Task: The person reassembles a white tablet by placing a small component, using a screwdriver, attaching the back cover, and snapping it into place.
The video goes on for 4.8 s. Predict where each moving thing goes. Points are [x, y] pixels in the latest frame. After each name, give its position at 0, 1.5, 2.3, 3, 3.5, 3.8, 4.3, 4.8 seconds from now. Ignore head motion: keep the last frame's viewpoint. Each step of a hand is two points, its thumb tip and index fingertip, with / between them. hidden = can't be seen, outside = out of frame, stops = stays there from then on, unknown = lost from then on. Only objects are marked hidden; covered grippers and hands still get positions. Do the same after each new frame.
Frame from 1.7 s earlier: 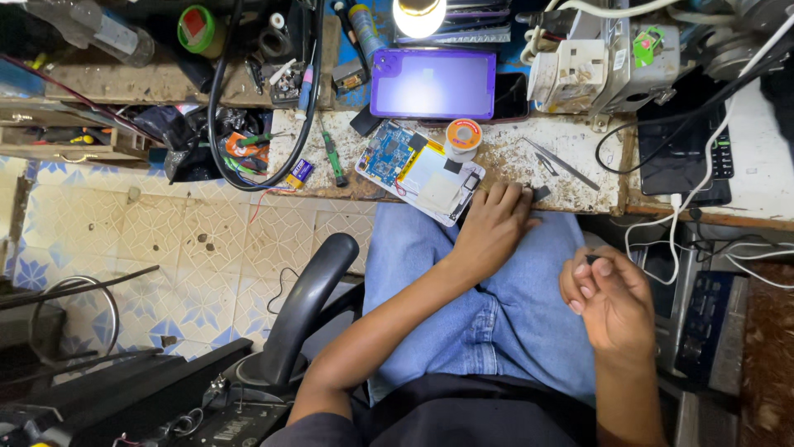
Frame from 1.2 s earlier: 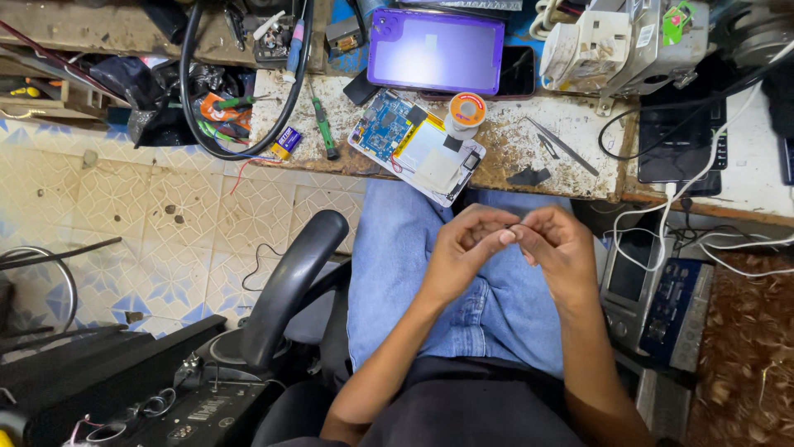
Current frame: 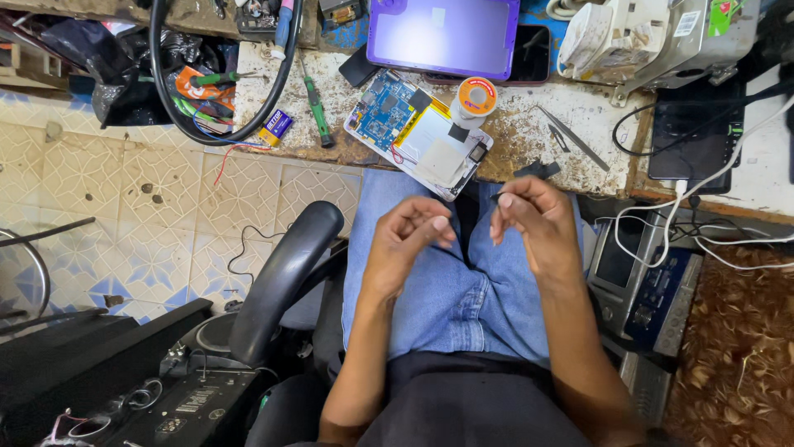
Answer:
small piece of black tape: [496, 197] [445, 193] [447, 196] [442, 199] [450, 195] stops
left hand: [446, 221]/[447, 211] [432, 200]/[432, 192] [436, 204]/[435, 194] [432, 201]/[438, 198] [429, 200]/[436, 200] [433, 201]/[442, 199] [435, 200]/[439, 197] [430, 202]/[434, 193]
right hand: [502, 197]/[498, 194] [454, 192]/[450, 192] [454, 196]/[449, 202] [451, 200]/[444, 210] [458, 195]/[449, 203] [460, 194]/[450, 202] [457, 195]/[448, 196] [456, 195]/[447, 195]

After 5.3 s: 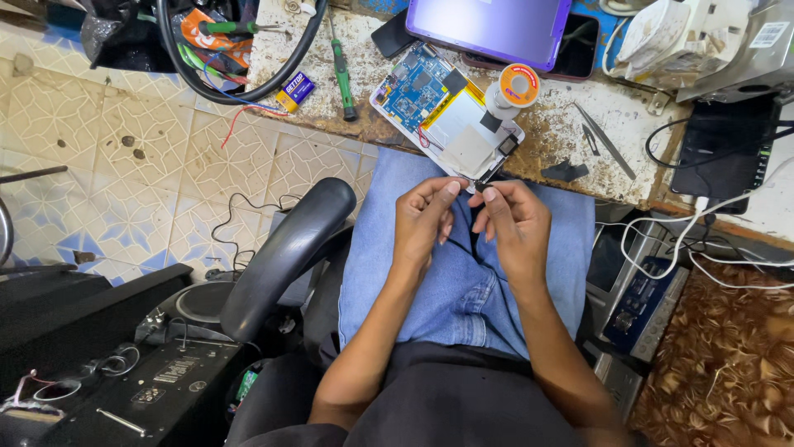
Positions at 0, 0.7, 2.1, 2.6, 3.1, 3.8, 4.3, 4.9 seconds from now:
right hand: [489, 188]/[477, 191] [482, 192]/[471, 197] [470, 194]/[463, 203] [478, 193]/[476, 186] [476, 195]/[469, 189] [477, 192]/[472, 191] [475, 202]/[475, 191] [468, 204]/[474, 189]

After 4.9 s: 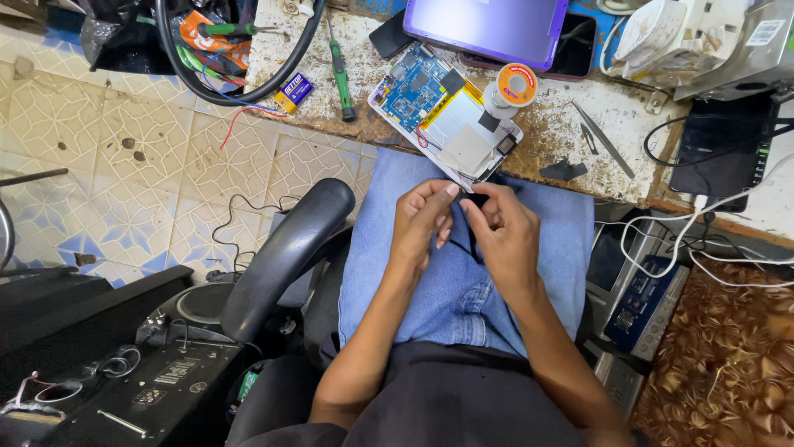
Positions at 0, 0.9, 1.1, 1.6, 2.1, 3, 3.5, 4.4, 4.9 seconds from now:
right hand: [466, 203]/[473, 188] [471, 196]/[468, 190] [470, 197]/[467, 190] [469, 194]/[467, 188] [467, 196]/[465, 190] [467, 192]/[465, 192] [475, 189]/[472, 190] [464, 191]/[466, 180] [473, 184]/[472, 181]

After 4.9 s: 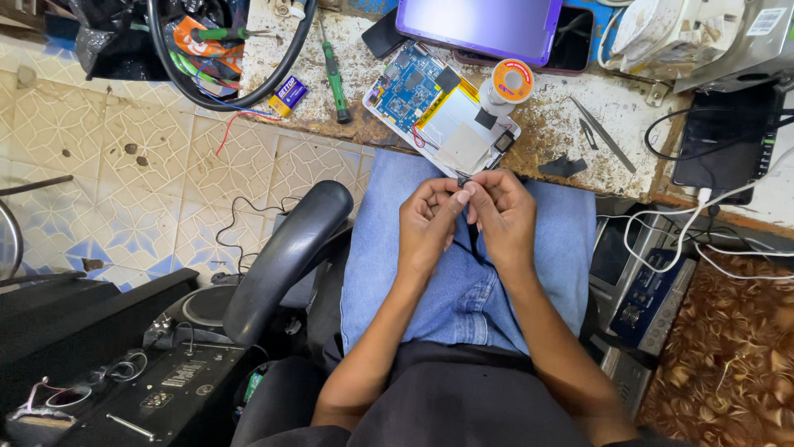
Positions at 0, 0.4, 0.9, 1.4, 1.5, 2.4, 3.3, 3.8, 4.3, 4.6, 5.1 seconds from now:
left hand: [465, 194]/[461, 187] [457, 195]/[456, 192] [457, 192]/[459, 183] [450, 188]/[463, 189] [459, 188]/[462, 187] [457, 184]/[455, 177] [459, 186]/[458, 178] [449, 185]/[454, 181] [453, 185]/[458, 182] stops
right hand: [472, 183]/[471, 180] [473, 182]/[471, 184] [468, 186]/[466, 186] [468, 196]/[462, 190] [464, 199]/[459, 189] [469, 187]/[469, 185] stops

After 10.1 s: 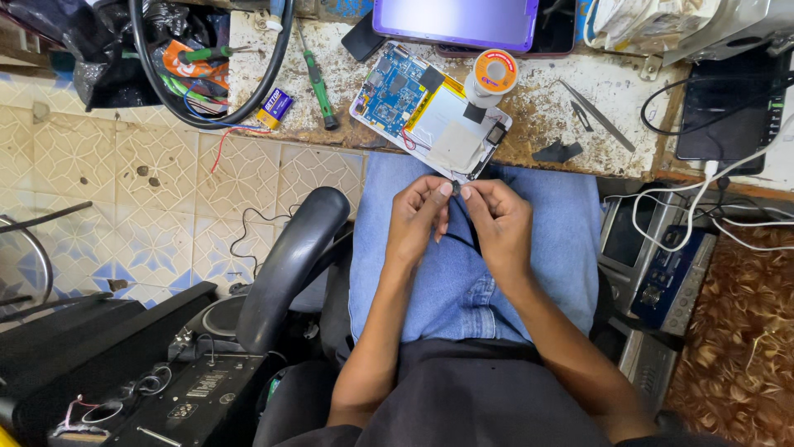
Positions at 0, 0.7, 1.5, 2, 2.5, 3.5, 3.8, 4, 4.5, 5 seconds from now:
left hand: [448, 188]/[455, 191] [457, 193]/[458, 196] [451, 194]/[460, 186] [457, 184]/[460, 183] [453, 185]/[459, 186] [452, 181]/[457, 197] [450, 179]/[461, 191] [460, 185]/[470, 186] stops

